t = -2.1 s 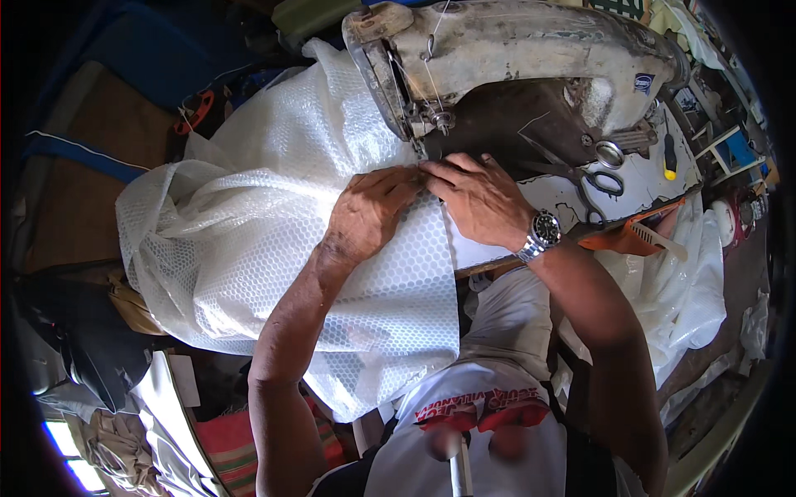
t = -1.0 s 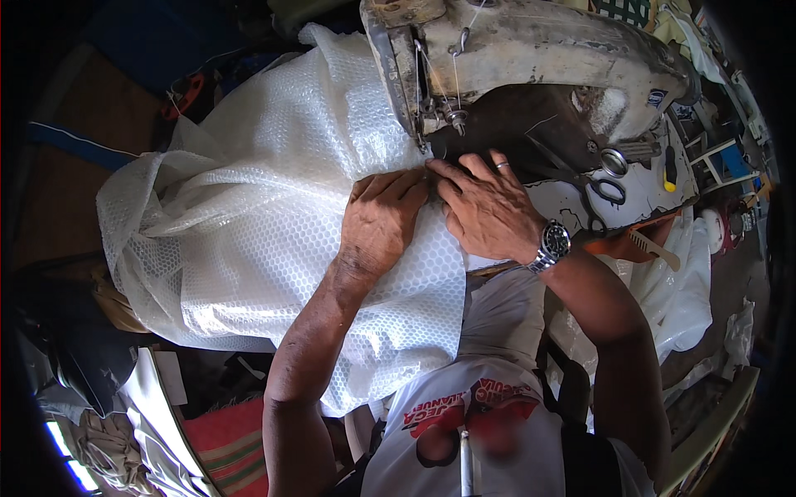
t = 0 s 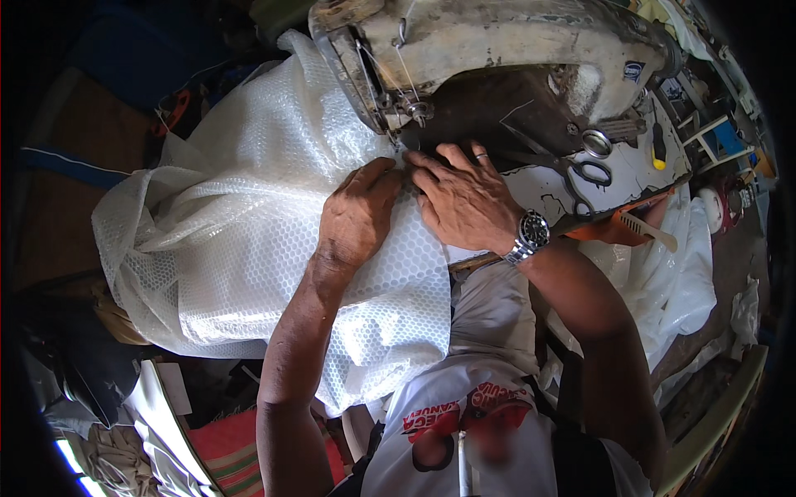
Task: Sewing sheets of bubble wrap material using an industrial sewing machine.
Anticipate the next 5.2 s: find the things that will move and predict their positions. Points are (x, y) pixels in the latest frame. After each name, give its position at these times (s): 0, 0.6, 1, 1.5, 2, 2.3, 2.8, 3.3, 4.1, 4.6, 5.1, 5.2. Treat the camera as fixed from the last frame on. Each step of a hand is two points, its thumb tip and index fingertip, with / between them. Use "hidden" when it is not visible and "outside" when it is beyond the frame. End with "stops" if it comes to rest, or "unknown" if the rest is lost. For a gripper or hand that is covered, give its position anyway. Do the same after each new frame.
translucent bubble wrap sheets: (280, 226) (281, 232) (281, 236) (295, 233) (299, 228) (289, 230) (269, 223) (278, 204) (276, 230) (278, 240) (260, 248) (258, 267)
left hand: (389, 190)/(397, 176) (390, 182)/(397, 168) (382, 189)/(391, 166) (374, 203)/(377, 179) (406, 206)/(407, 191) (404, 218)/(408, 200) (399, 214)/(401, 188) (389, 212)/(392, 180) (383, 185)/(384, 158) (210, 286)/(197, 273) (199, 254)/(175, 256) (192, 257)/(174, 254)
right hand: (427, 200)/(422, 175) (425, 194)/(421, 169) (428, 198)/(424, 164) (428, 264)/(422, 221) (441, 247)/(428, 216) (441, 190)/(414, 164) (430, 205)/(411, 177) (427, 212)/(411, 179) (417, 188)/(411, 153) (440, 362)/(434, 339) (415, 365)/(395, 376) (411, 365)/(388, 382)

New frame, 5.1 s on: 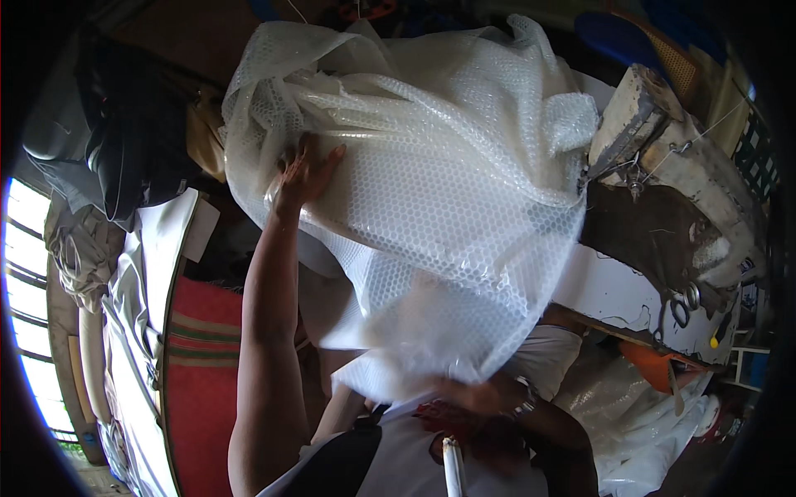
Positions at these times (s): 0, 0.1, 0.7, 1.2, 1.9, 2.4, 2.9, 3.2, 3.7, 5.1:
translucent bubble wrap sheets: (410, 193) (400, 207) (420, 186) (444, 196) (424, 198) (428, 229) (384, 247) (354, 220) (366, 266) (470, 270)
left hand: (337, 153)/(305, 138) (326, 150)/(304, 135) (380, 104)/(389, 88) (357, 327)/(372, 288) (211, 167)/(204, 139) (384, 253)/(385, 177) (149, 248)/(151, 237) (172, 273)/(171, 271) (281, 235)/(264, 191) (533, 376)/(542, 361)
right hand: (464, 377)/(443, 376) (466, 376)/(446, 379) (483, 342)/(492, 342) (476, 347)/(491, 348) (488, 363)/(497, 357) (494, 385)/(507, 355) (473, 372)/(473, 354) (472, 346)/(487, 324) (517, 405)/(517, 391) (509, 367)/(511, 364)

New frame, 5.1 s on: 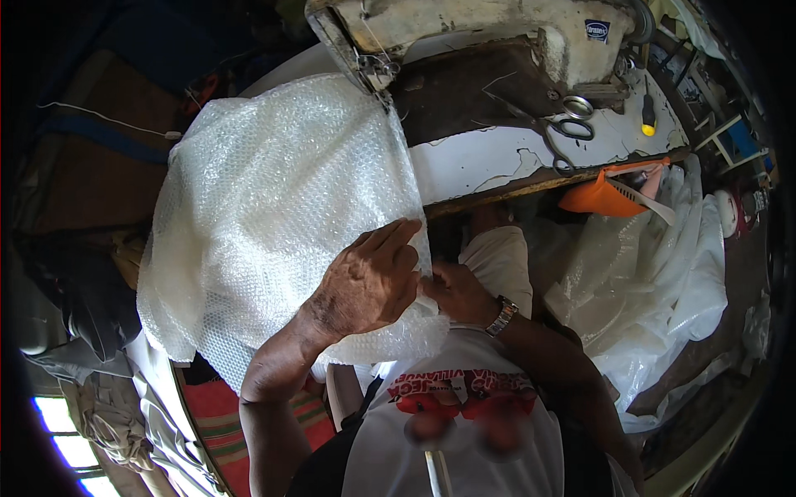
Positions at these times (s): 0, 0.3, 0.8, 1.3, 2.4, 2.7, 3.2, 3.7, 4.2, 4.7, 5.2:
translucent bubble wrap sheets: (292, 224) (295, 219) (297, 204) (283, 195) (273, 202) (273, 201) (274, 210) (273, 210) (266, 205) (262, 192) (259, 190)
left hand: (409, 276)/(404, 256) (403, 269)/(400, 253) (400, 261)/(400, 246) (395, 254)/(394, 240) (390, 259)/(391, 247) (392, 256)/(392, 241) (375, 200)/(391, 189) (345, 77)/(336, 57) (378, 99)/(380, 76) (359, 96)/(370, 81) (353, 93)/(363, 78)
right hand: (415, 285)/(423, 282) (420, 286)/(430, 281) (517, 202)/(518, 188) (586, 120)/(588, 110) (413, 134)/(385, 117) (430, 198)/(394, 179) (416, 214)/(396, 198) (408, 215)/(393, 203) (414, 216)/(399, 203) (414, 206)/(388, 199) (414, 196)/(386, 191)

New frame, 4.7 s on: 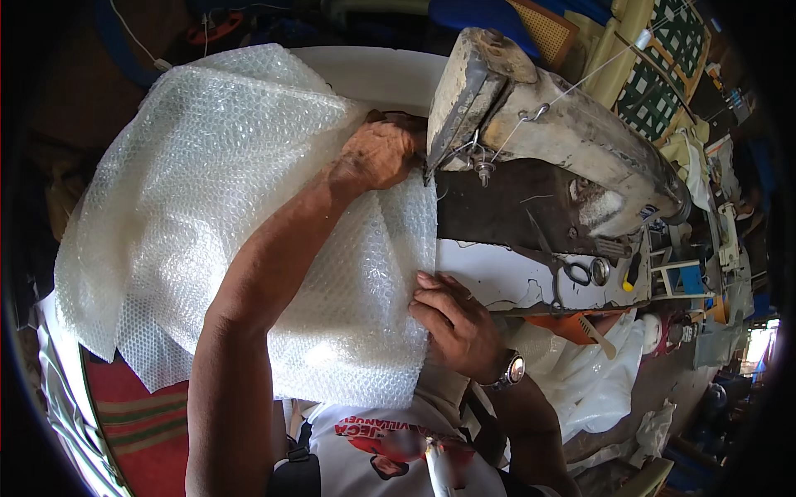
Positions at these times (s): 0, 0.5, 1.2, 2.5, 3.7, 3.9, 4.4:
translucent bubble wrap sheets: (255, 224) (253, 221) (260, 219) (266, 221) (240, 212) (244, 211) (246, 217)
left hand: (406, 158)/(424, 147) (403, 152)/(420, 140) (396, 129)/(414, 119) (401, 118)/(419, 109) (398, 80)/(401, 64) (409, 109)/(416, 108) (396, 138)/(396, 122)
right hand: (433, 320)/(413, 307) (437, 311)/(415, 299) (435, 290)/(418, 278) (440, 266)/(419, 252) (442, 252)/(421, 225) stops

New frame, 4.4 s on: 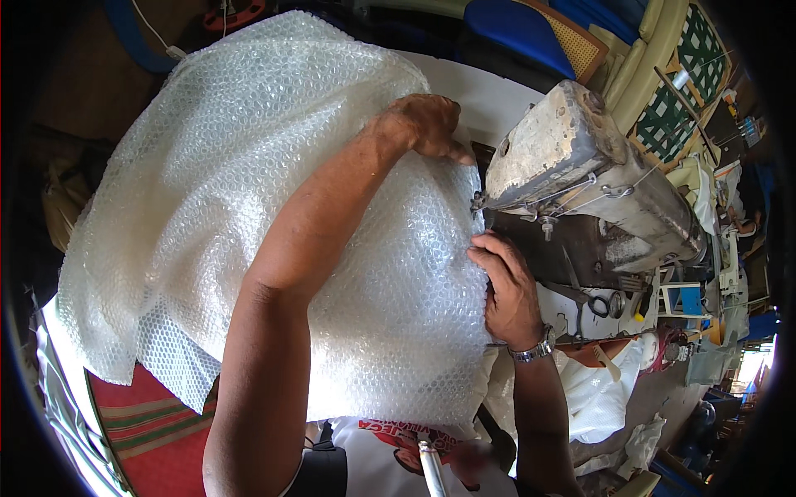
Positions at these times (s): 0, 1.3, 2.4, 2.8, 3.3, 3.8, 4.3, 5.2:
translucent bubble wrap sheets: (284, 224) (325, 244) (351, 250) (358, 244) (357, 245) (337, 251) stops
left hand: (449, 155)/(449, 137) (457, 285)/(476, 259) (462, 302)/(475, 268) (468, 305)/(475, 248) (464, 290)/(473, 238) (459, 266)/(468, 238) (467, 282)/(473, 243) (471, 286)/(473, 241)
right hand: (490, 281)/(473, 253) (497, 232)/(488, 217) (484, 221)/(485, 222) (483, 226)/(485, 230) (479, 218)/(481, 217) (496, 246)/(495, 219) (727, 245)/(731, 234) (697, 239)/(697, 238)

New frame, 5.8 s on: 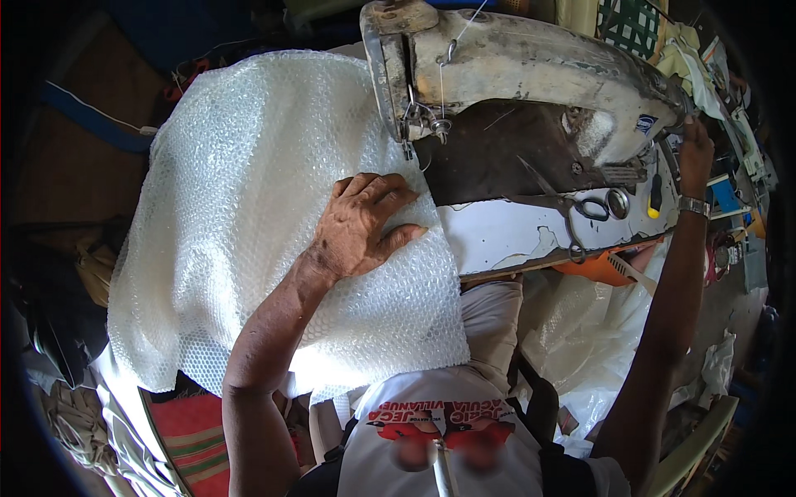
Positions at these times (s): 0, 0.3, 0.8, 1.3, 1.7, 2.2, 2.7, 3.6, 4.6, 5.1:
translucent bubble wrap sheets: (286, 226) (285, 228) (283, 228) (287, 222) (287, 221) (291, 235) (301, 249) (309, 300) (291, 259) (299, 276)
left hand: (419, 238)/(412, 195) (414, 234)/(409, 195) (406, 231)/(400, 187) (411, 221)/(398, 171) (407, 210)/(395, 161) (414, 287)/(401, 225) (449, 368)/(427, 307) (423, 392)/(422, 359) (200, 227)/(207, 198) (346, 461)/(379, 420)
right hand: (694, 121)/(698, 113) (512, 173)/(496, 148) (439, 202)/(423, 180) (443, 203)/(418, 181) (434, 201)/(418, 175) (491, 277)/(482, 262) (425, 359)/(414, 329) (443, 334)/(411, 330) (400, 410)/(379, 389) (420, 366)/(420, 352)

